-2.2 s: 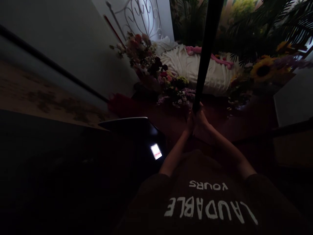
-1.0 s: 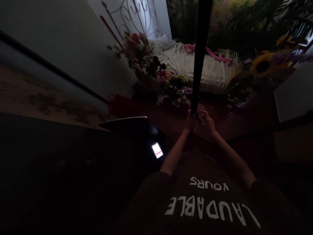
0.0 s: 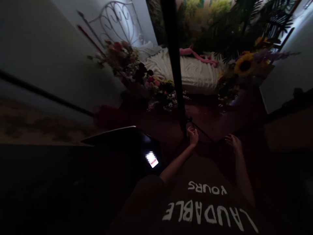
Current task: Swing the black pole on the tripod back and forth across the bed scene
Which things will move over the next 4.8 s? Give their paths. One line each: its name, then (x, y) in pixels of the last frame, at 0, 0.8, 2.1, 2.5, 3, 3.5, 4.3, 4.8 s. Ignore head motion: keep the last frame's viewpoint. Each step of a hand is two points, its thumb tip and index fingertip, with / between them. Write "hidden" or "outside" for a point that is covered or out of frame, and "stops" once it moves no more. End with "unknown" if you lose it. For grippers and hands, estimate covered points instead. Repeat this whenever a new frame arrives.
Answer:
black telescoping tripod pole with hanging plug: (274, 114) (311, 90) (301, 92) (307, 91) (307, 90) (307, 90) (303, 90) (299, 91)
left hand: (195, 129)/(192, 127) (251, 130)/(252, 124) (249, 130)/(250, 126) (249, 131)/(251, 125) (249, 131)/(251, 126) (250, 131)/(250, 125) (248, 130)/(247, 126) (248, 130)/(247, 126)
right hand: (231, 134)/(230, 135) (257, 137)/(248, 135) (253, 136)/(254, 134) (250, 128)/(256, 123) unknown

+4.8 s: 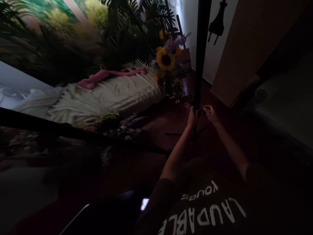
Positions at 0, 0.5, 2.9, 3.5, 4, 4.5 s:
black telescoping tripod pole: (76, 133) (76, 133) (37, 110) (34, 112) (15, 112) (3, 118)
black telescoping tripod pole with hanging plug: (200, 62) (200, 61) (186, 107) stops
left hand: (198, 110)/(196, 107) (198, 110)/(196, 107) (139, 142)/(137, 140) stops
right hand: (204, 108)/(204, 108) (203, 110)/(204, 109) (147, 141)/(145, 142) (138, 148)/(132, 140) (106, 146)/(114, 140) (105, 143)/(105, 135)

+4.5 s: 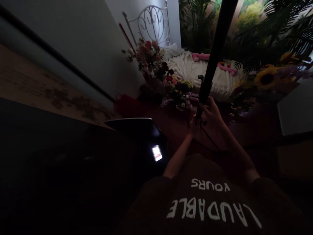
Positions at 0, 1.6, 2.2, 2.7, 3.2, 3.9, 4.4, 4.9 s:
black telescoping tripod pole: (213, 64) (211, 68) (211, 67) (203, 83) stops
black telescoping tripod pole with hanging plug: (278, 141) (278, 141) (278, 141) (278, 141) outside outside outside outside
left hand: (199, 118)/(198, 115) (198, 119)/(197, 115) (198, 119)/(197, 115) (212, 136)/(211, 135) (263, 147)/(266, 141) (263, 147)/(264, 144) (261, 146)/(264, 143) (263, 146)/(264, 141)
right hand: (200, 104)/(201, 100) (203, 123)/(205, 118) (207, 122)/(204, 122) (234, 145)/(233, 144) (276, 157)/(260, 154) (266, 153)/(265, 152) (266, 144)/(271, 143) (293, 133)/(297, 130)

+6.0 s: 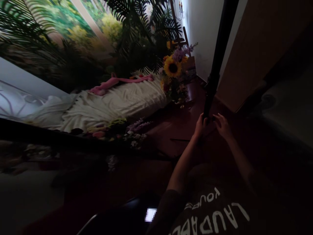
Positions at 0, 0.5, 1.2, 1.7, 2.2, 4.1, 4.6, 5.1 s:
black telescoping tripod pole: (81, 142) (81, 142) (81, 142) (81, 142) (46, 124) (49, 129) (45, 134) (52, 127)
black telescoping tripod pole with hanging plug: (217, 65) (216, 64) (215, 64) (207, 107) stops
left hand: (207, 117)/(206, 113) (207, 118)/(206, 113) (202, 123)/(202, 119) unknown
right hand: (214, 122)/(213, 115) (213, 116)/(213, 121) (213, 118)/(211, 118) (192, 129)/(187, 129) (158, 145)/(157, 148) (120, 155)/(114, 136) (156, 151)/(154, 143) (157, 143)/(155, 144)

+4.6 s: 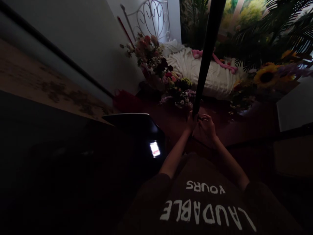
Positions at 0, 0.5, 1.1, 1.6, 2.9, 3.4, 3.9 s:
black telescoping tripod pole with hanging plug: (275, 136) (275, 136) (275, 136) (275, 136) outside outside outside
left hand: (197, 115)/(195, 112) (196, 114)/(195, 112) (194, 120)/(192, 117) (226, 132)/(225, 131) (259, 143)/(261, 140) (259, 143)/(261, 139) (260, 144)/(262, 137)
right hand: (200, 122)/(203, 115) (202, 118)/(201, 117) (207, 124)/(205, 119) (249, 151)/(250, 149) (265, 150)/(263, 150) (294, 123)/outside (267, 131)/(292, 122)

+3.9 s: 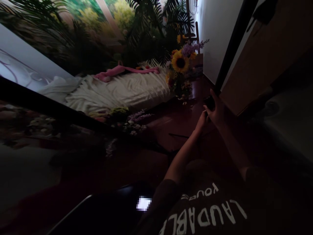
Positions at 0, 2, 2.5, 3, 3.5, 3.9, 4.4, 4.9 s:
black telescoping tripod pole: (78, 119) (78, 119) (68, 100) (82, 96) (86, 89) (89, 88) (97, 87) (101, 88)
black telescoping tripod pole with hanging plug: (225, 65) (210, 107) stops
left hand: (210, 116)/(208, 109) (147, 150)/(152, 147) (147, 141)/(145, 140) (149, 140)/(146, 139) stops
right hand: (204, 107)/(209, 91) (192, 131)/(192, 130) (157, 137)/(155, 143) (154, 144)/(153, 137) (133, 143)/(135, 137) (109, 134)/(109, 125) (153, 139)/(153, 133) (157, 137)/(156, 138)

